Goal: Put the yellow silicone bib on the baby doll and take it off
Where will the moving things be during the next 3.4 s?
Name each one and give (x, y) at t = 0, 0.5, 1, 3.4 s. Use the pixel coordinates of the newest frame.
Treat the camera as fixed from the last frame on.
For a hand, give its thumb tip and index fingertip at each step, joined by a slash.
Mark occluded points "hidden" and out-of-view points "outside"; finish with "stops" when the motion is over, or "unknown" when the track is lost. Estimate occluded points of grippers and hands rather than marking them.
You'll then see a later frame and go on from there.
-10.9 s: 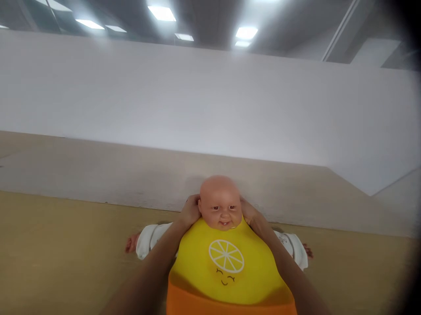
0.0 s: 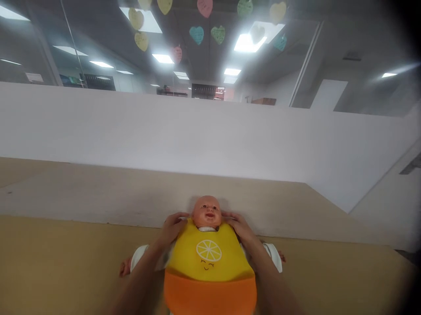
yellow silicone bib: (210, 265) (213, 270) (216, 271) (216, 271)
right hand: (225, 221)/(221, 217) (247, 267)/(240, 265) outside/(271, 305) unknown

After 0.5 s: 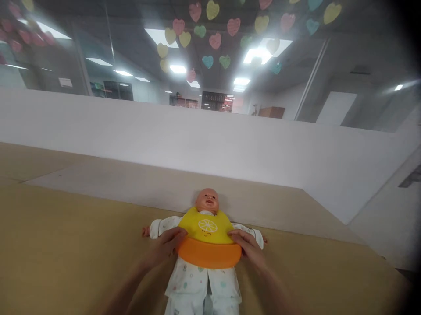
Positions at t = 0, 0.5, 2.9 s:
right hand: (232, 234)/(228, 236) (257, 280)/(248, 264) unknown

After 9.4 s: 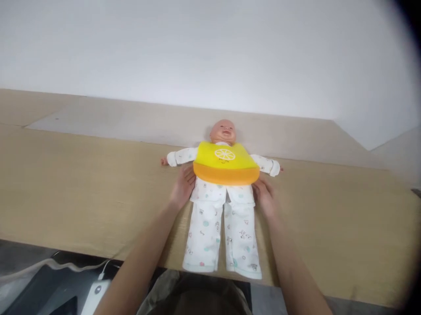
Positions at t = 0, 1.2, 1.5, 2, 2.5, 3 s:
baby doll in white pajamas: (224, 194) (222, 191) (223, 191) (222, 192) (222, 192) (223, 205)
left hand: (184, 166)/(195, 166) (197, 172)/(197, 167) (197, 171)/(191, 158) (187, 164)/(187, 155) (200, 130)/(204, 134) (212, 124)/(215, 131)

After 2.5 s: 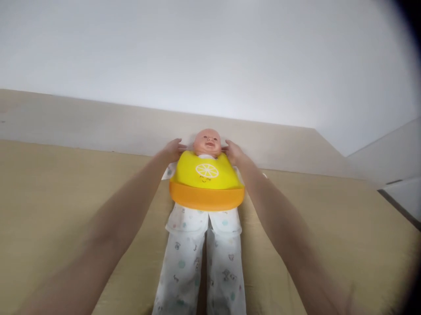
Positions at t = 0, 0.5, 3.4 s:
yellow silicone bib: (207, 181) (206, 191) (167, 305)
baby doll in white pajamas: (205, 219) (204, 235) (220, 270)
left hand: (183, 140)/(188, 144) (194, 135)/(199, 142) (178, 232)/(179, 214)

